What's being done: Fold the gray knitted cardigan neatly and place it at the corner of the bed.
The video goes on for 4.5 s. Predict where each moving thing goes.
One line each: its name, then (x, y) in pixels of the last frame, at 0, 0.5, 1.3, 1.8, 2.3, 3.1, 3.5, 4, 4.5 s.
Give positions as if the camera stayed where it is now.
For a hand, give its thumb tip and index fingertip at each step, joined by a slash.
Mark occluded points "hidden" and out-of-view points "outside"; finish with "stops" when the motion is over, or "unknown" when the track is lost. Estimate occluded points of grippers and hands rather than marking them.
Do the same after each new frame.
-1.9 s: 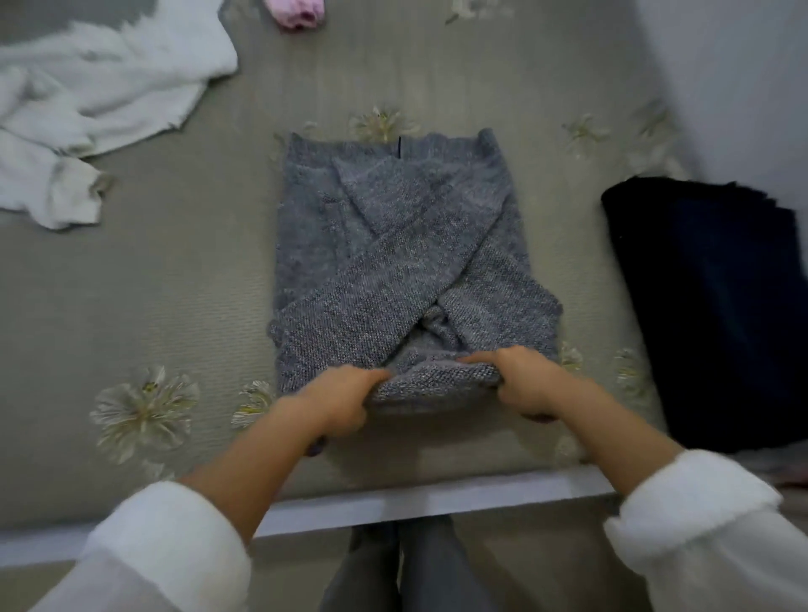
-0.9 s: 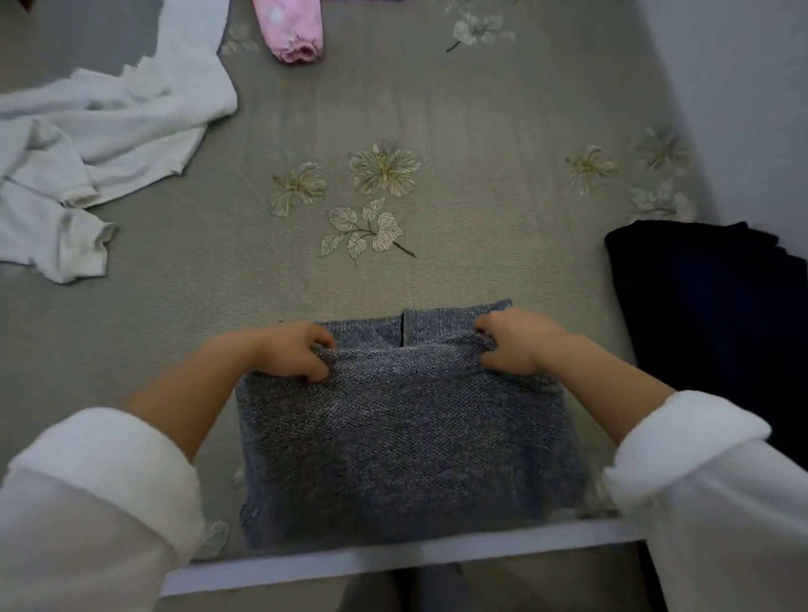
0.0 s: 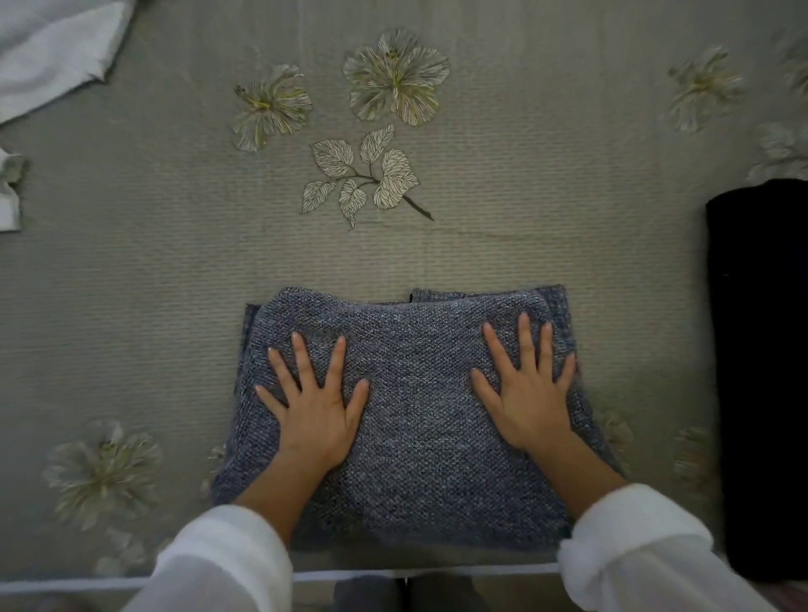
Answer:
gray knitted cardigan: (414, 416) (415, 441) outside hidden outside outside outside outside outside
left hand: (365, 380)/(337, 337) (275, 443)/(217, 433) (284, 562)/(285, 510) outside outside outside outside (582, 515)/(557, 458) outside
right hand: (473, 370)/(492, 323) (548, 425)/(577, 409) outside outside outside outside outside (683, 596)/(736, 514) outside/(115, 573)

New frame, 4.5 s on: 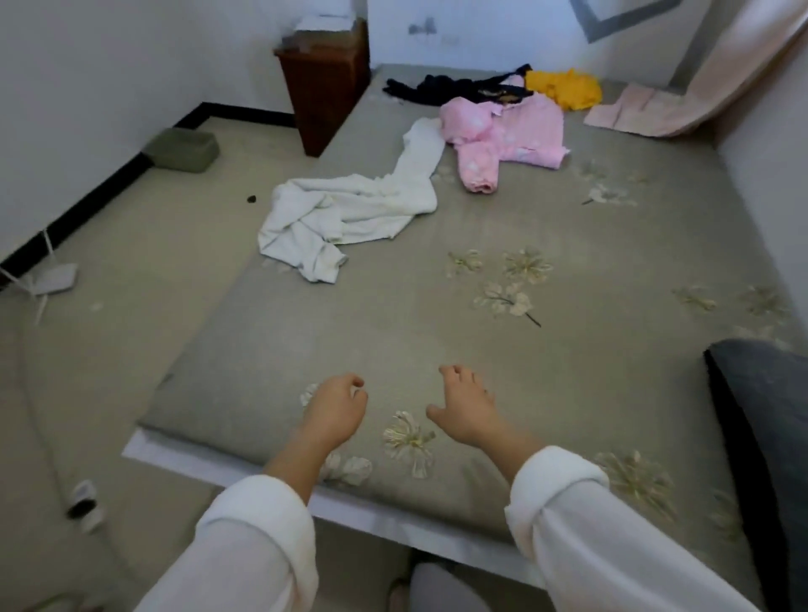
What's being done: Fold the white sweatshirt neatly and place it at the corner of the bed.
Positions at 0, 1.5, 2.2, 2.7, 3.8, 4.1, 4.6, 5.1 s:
white sweatshirt: (353, 212) (326, 209) (326, 244) (326, 316) (337, 288) (326, 311) (334, 301) (332, 270)
left hand: (359, 390)/(359, 383) (268, 291)/(254, 272) (287, 350)/(292, 352) (261, 407)/(264, 410) (389, 311)/(400, 298) (355, 285)/(359, 283) (282, 198)/(284, 190) (192, 101)/(204, 110)
right hand: (424, 403)/(442, 365) (296, 265)/(295, 245) (325, 387)/(337, 388) (363, 355)/(389, 360) (326, 389)/(332, 386) (361, 385)/(362, 384) (399, 269)/(397, 272) (425, 172)/(430, 180)

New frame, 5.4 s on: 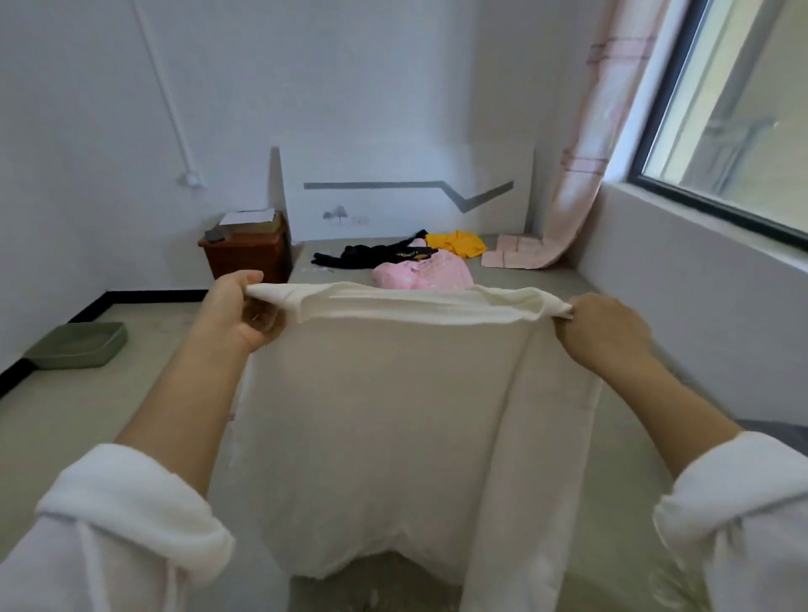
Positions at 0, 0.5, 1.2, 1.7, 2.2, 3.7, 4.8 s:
white sweatshirt: (410, 423) (429, 340) (435, 362) (430, 481) (429, 496) (465, 497) (440, 493)
left hand: (270, 280)/(272, 282) (324, 251)/(304, 246) (302, 367)/(316, 366) (308, 589)/(306, 600) outside/(356, 582) (580, 550)/(551, 519) (445, 507)/(440, 497)
right hand: (562, 311)/(574, 321) (529, 237)/(521, 233) (553, 365)/(542, 354) (565, 567)/(543, 561) outside (650, 510)/(636, 502) (483, 513)/(469, 490)

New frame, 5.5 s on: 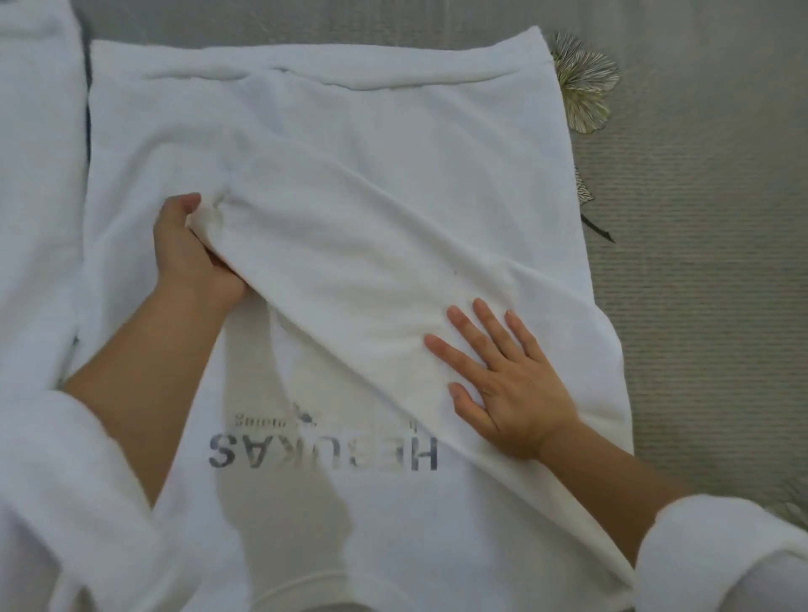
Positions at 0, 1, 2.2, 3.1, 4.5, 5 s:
white sweatshirt: (360, 328) (277, 338) (142, 367) outside (219, 361) (245, 360)
left hand: (221, 193)/(243, 186) outside outside outside (6, 502)/(6, 528) (77, 565)/(52, 562)
right hand: (451, 381)/(431, 330) (117, 394)/(119, 322) (27, 510)/(4, 434) outside (240, 176)/(248, 164) (407, 166)/(423, 129)

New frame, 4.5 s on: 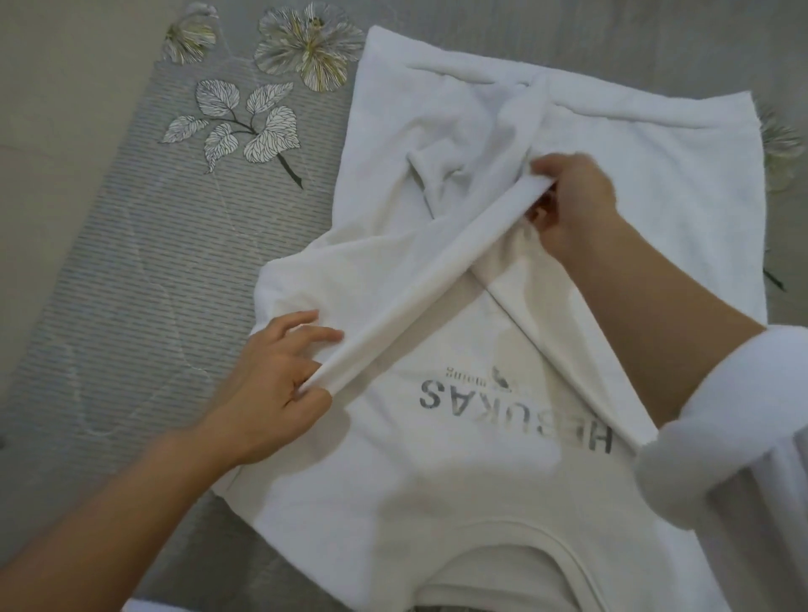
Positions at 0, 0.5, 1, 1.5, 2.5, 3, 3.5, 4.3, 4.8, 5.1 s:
white sweatshirt: (505, 315) (511, 320) (518, 327) (513, 343) (542, 356) (555, 562) (551, 450) (535, 389) (532, 381) (530, 380)
left hand: (326, 391)/(303, 413) (336, 459)/(321, 452) (402, 369)/(395, 317) (390, 362)/(379, 303) (357, 486)/(377, 452) outside (380, 350)/(382, 358) (456, 257)/(445, 212) (509, 376)/(489, 325) (632, 487)/(600, 424)
right hand: (525, 169)/(544, 161) (673, 190)/(696, 163) (605, 259)/(636, 212) (519, 345)/(541, 296) (693, 527)/(680, 468) outside (803, 451)/outside (698, 327)/(737, 299) (740, 454)/(744, 405) (766, 479)/outside

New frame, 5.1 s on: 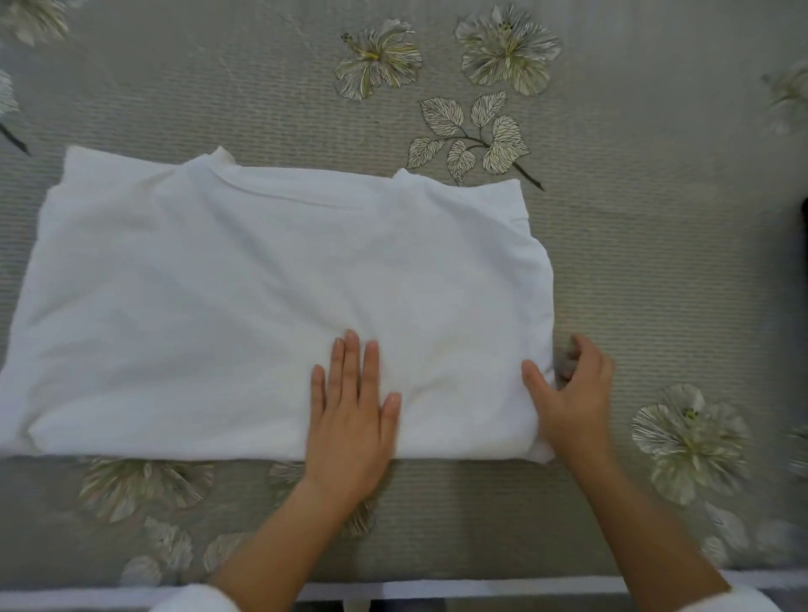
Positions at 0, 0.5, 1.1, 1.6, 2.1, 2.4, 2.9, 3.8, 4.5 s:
white sweatshirt: (290, 313) (292, 318) (116, 313) (104, 306) (135, 309) (148, 304) (163, 321) (177, 331) (180, 458)
left hand: (389, 393)/(364, 343) (398, 391)/(370, 334) (26, 322)/(106, 317) outside/(1, 331) (9, 393)/(3, 361) (63, 351)/(16, 303) (33, 377)/(44, 404) (96, 356)/(17, 294) (34, 445)/(32, 399)
right hand: (524, 365)/(571, 337) (512, 351)/(491, 345) (119, 285)/(134, 237) (92, 340)/(73, 329) (139, 385)/(153, 367) (135, 449)/(125, 366) (257, 386)/(288, 345) (289, 364)/(341, 327) (322, 447)/(326, 423)

